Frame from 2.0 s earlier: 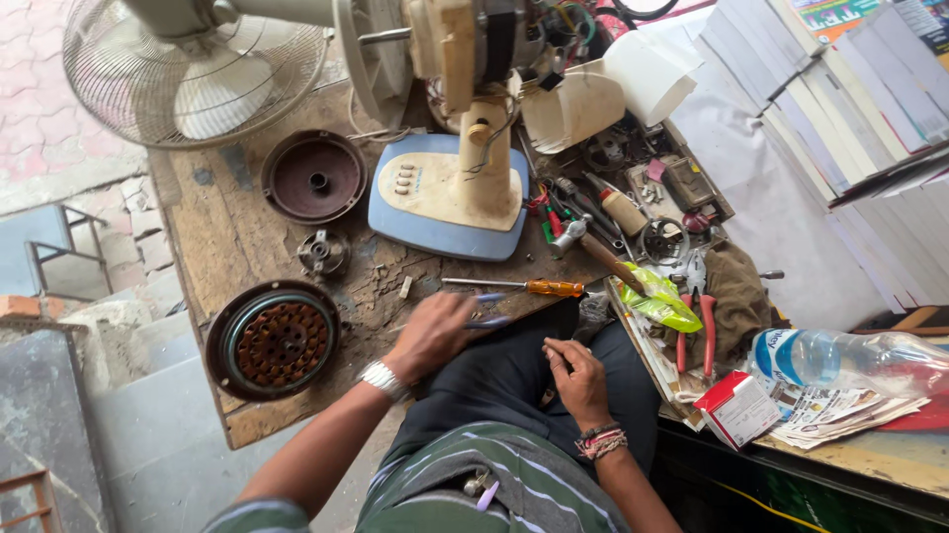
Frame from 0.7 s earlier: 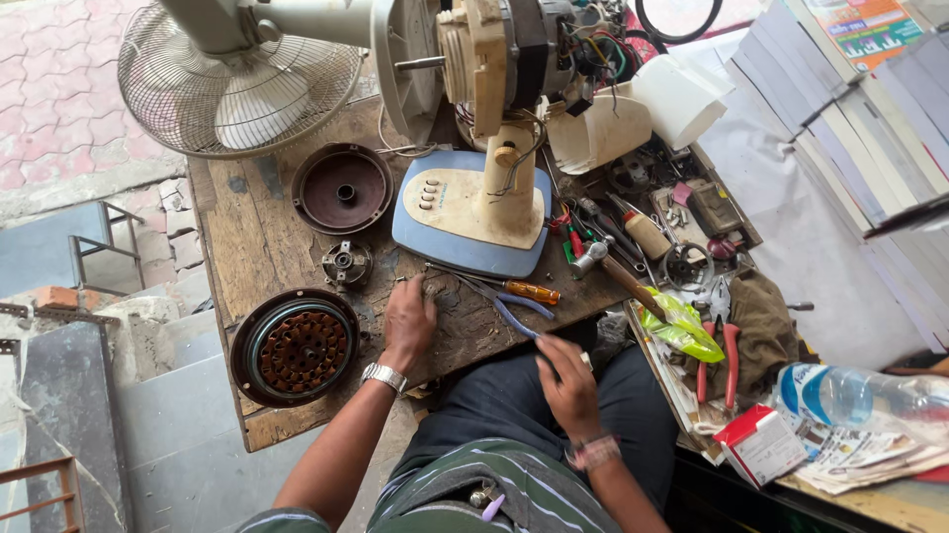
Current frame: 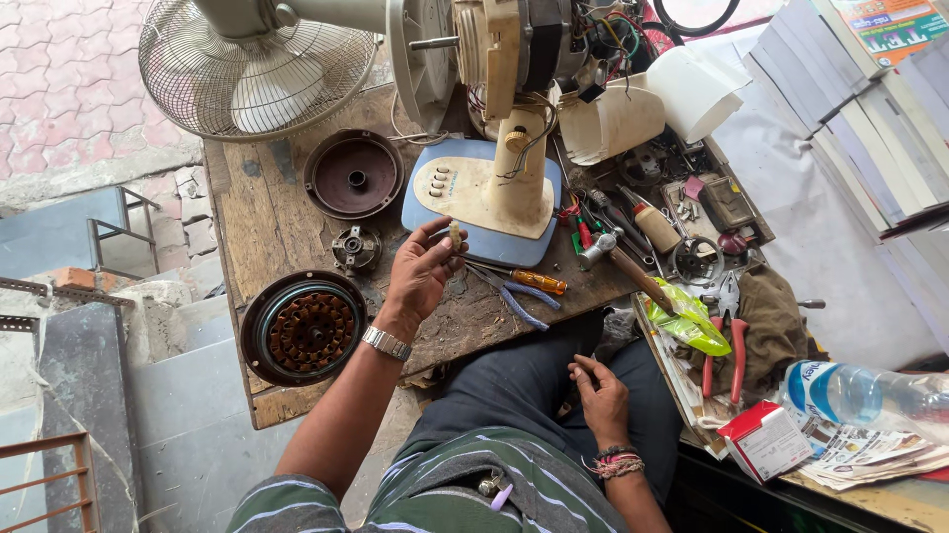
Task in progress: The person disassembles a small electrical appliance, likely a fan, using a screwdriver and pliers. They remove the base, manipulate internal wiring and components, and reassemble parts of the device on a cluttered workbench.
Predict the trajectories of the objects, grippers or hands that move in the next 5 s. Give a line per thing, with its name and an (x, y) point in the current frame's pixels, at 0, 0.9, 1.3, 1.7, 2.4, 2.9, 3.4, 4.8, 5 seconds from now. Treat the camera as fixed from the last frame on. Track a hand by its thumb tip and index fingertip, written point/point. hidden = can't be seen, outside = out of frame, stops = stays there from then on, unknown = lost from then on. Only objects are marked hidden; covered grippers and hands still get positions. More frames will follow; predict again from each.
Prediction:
small white wire connector: (454, 237) (486, 231) (502, 230) (437, 190) hidden hidden hidden hidden hidden
left hand: (452, 239)/(451, 217) (488, 244)/(484, 213) (500, 238)/(501, 209) (445, 192)/(436, 180) (527, 190)/(504, 148) (539, 169)/(544, 153) (534, 177)/(540, 169) (517, 160)/(516, 155) (524, 166)/(521, 159)
right hand: (573, 360)/(574, 347) (571, 362)/(572, 349) (572, 362)/(571, 349) (571, 362)/(570, 350) (567, 354)/(567, 343) (565, 328)/(563, 315) (554, 162)/(547, 138) (551, 198)/(549, 191) (574, 185)/(564, 178)

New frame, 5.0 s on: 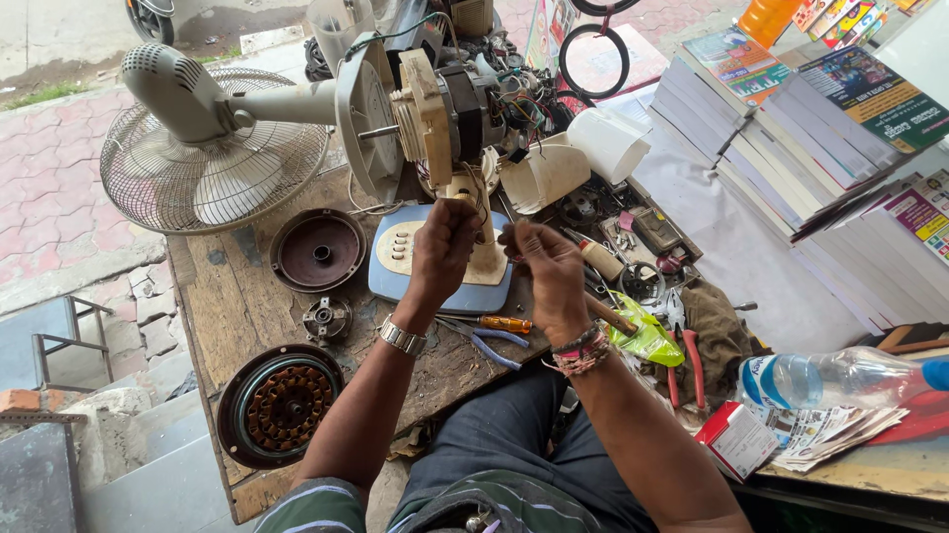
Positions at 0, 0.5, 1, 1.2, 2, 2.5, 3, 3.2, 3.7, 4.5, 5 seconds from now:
left hand: (474, 222)/(471, 217) (476, 224)/(473, 217) (477, 224)/(474, 218) (469, 226)/(464, 220) (482, 224)/(477, 216) (489, 229)/(485, 223) (487, 228)/(483, 222) (485, 225)/(480, 220) (482, 225)/(477, 218) (417, 281)/(417, 278) (385, 300)/(412, 316)
right hand: (519, 232)/(510, 228) (499, 217)/(496, 210) (566, 175)/(560, 180) (567, 188)/(561, 182) (489, 243)/(496, 229) (534, 200)/(537, 185) (547, 192)/(548, 186) (510, 261)/(512, 239) (553, 236)/(549, 235) (496, 314)/(490, 309) (494, 356)/(489, 340)

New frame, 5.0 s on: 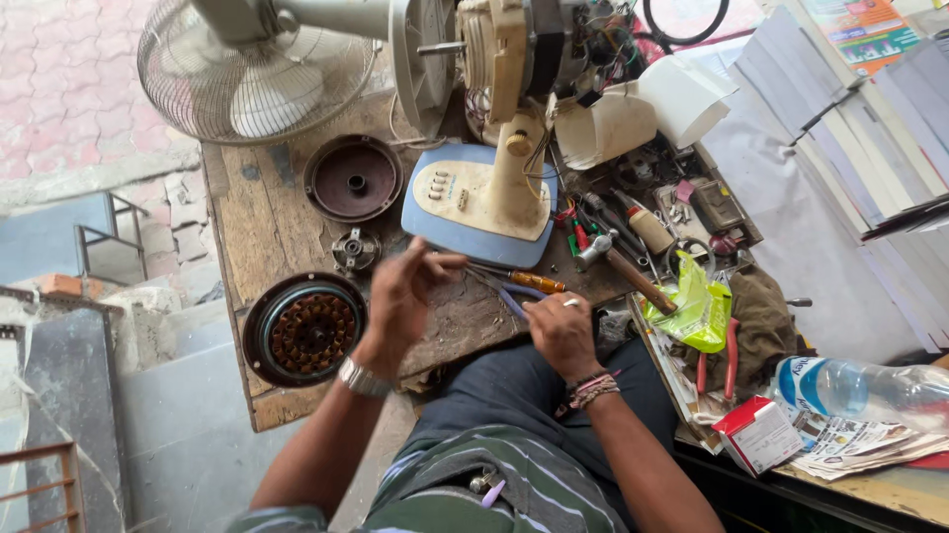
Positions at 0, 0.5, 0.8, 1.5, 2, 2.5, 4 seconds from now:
left hand: (418, 240)/(444, 260) (452, 270)/(443, 253) (449, 275)/(441, 266) (459, 210)/(440, 172) (458, 202)/(438, 169) (455, 208)/(433, 173) (462, 217)/(442, 163)
right hand: (520, 312)/(518, 296) (517, 325)/(523, 287) (521, 325)/(526, 301) (582, 363)/(583, 353) (578, 356)/(578, 349) stops

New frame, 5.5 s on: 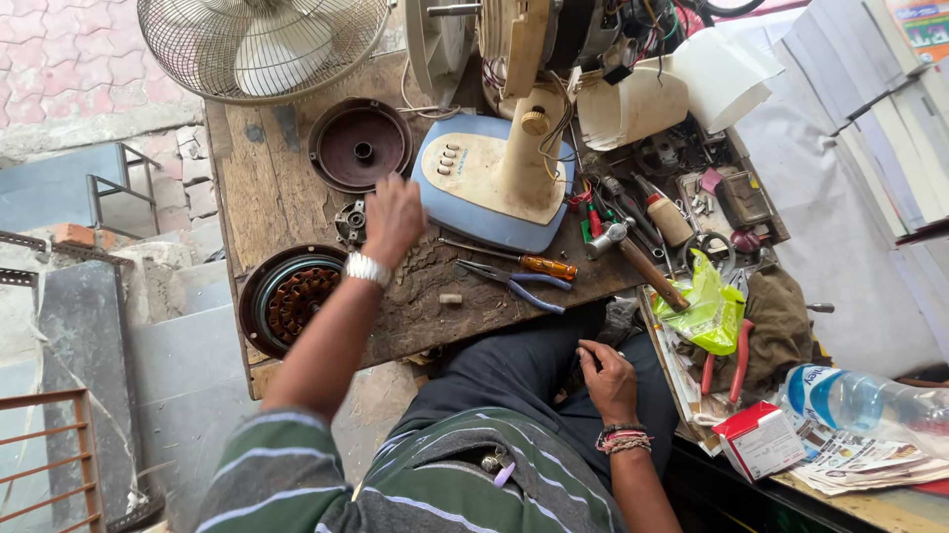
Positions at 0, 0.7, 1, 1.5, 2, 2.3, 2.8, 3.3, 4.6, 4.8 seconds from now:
cream table fan with blue base: (532, 126) (532, 126) (532, 126) (532, 126) (533, 127) (534, 123) (535, 119) (532, 120) (568, 151) (553, 165)
maroon round motor cover: (360, 145) (352, 142) (342, 145) (340, 155) stops
left hand: (420, 202)/(409, 201) (378, 183)/(373, 175) (374, 196)/(358, 178) (503, 151)/(469, 72) (521, 98)/(468, 19) (505, 69)/(488, 6) (490, 69)/(508, 18) (503, 71)/(503, 26) (372, 73)/(431, 16) (370, 110)/(418, 65)
right hand: (580, 348)/(583, 339) (582, 348)/(583, 338) (581, 346)/(583, 337) (580, 346)/(583, 338) (579, 345)/(583, 337) (580, 346)/(583, 337) (580, 344)/(582, 335) (579, 344)/(582, 335) (637, 314)/(712, 275) (613, 306)/(683, 261)

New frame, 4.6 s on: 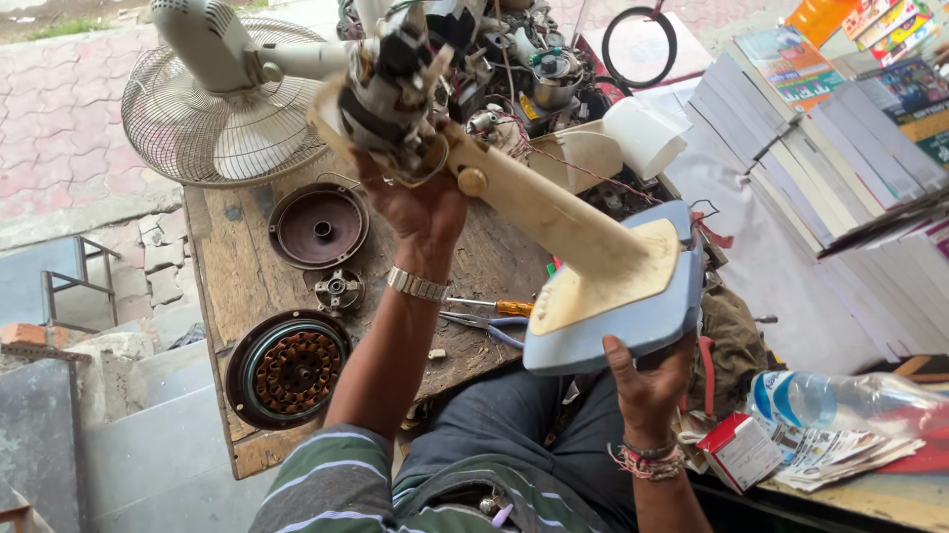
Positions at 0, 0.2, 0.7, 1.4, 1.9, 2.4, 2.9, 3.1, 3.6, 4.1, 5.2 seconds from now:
cream table fan with blue base: (526, 204) (518, 218) (513, 229) (472, 220) (460, 207) (447, 193) (441, 191) (439, 187) (442, 191) (444, 187) (447, 185)
left hand: (352, 153)/(399, 105) (348, 184)/(388, 144) (360, 207)/(400, 171) (342, 190)/(396, 159) (336, 160)/(388, 150) (456, 227)/(443, 193) (472, 240)/(465, 190) (475, 239)/(470, 188) (477, 239)/(471, 188) (477, 241)/(472, 190) (485, 237)/(475, 181)
right hand: (607, 340)/(665, 298) (585, 336)/(639, 288) (550, 326)/(596, 274) (477, 314)/(475, 280) (454, 291)/(462, 252) (446, 307)/(477, 255) (531, 353)/(534, 336) (518, 359)/(522, 342) (515, 354)/(522, 333) (491, 363)/(500, 344) (582, 260)/(582, 249)

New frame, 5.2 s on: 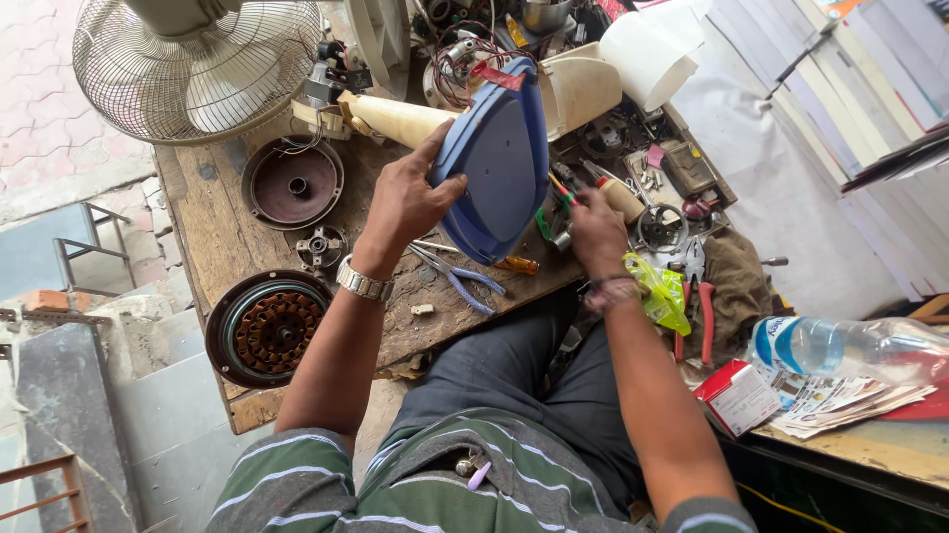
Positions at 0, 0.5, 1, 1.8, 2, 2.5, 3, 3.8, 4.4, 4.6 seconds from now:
cream table fan with blue base: (421, 124) (418, 123) (418, 122) (417, 124) (415, 125) (416, 126) (391, 177) stops
long red and green screwdriver: (564, 191) (555, 303) (506, 303) (491, 312) (486, 312) (518, 305) (599, 243) (571, 178) (564, 177) (574, 176)
left hand: (461, 181)/(447, 117) (467, 170)/(448, 117) (468, 173)/(449, 119) (458, 184)/(443, 127) (452, 191)/(436, 130) (445, 199)/(430, 121) (419, 273)/(385, 222) (428, 261)/(394, 227) (433, 253)/(401, 216) (433, 251)/(402, 210)
right hand: (574, 201)/(575, 189) (548, 329)/(552, 298) (506, 343)/(512, 301) (495, 338)/(493, 303) (494, 334)/(487, 303) (530, 341)/(523, 305) (640, 285)/(660, 267) (633, 165)/(698, 140) (612, 157)/(663, 151) (631, 155)/(678, 150)

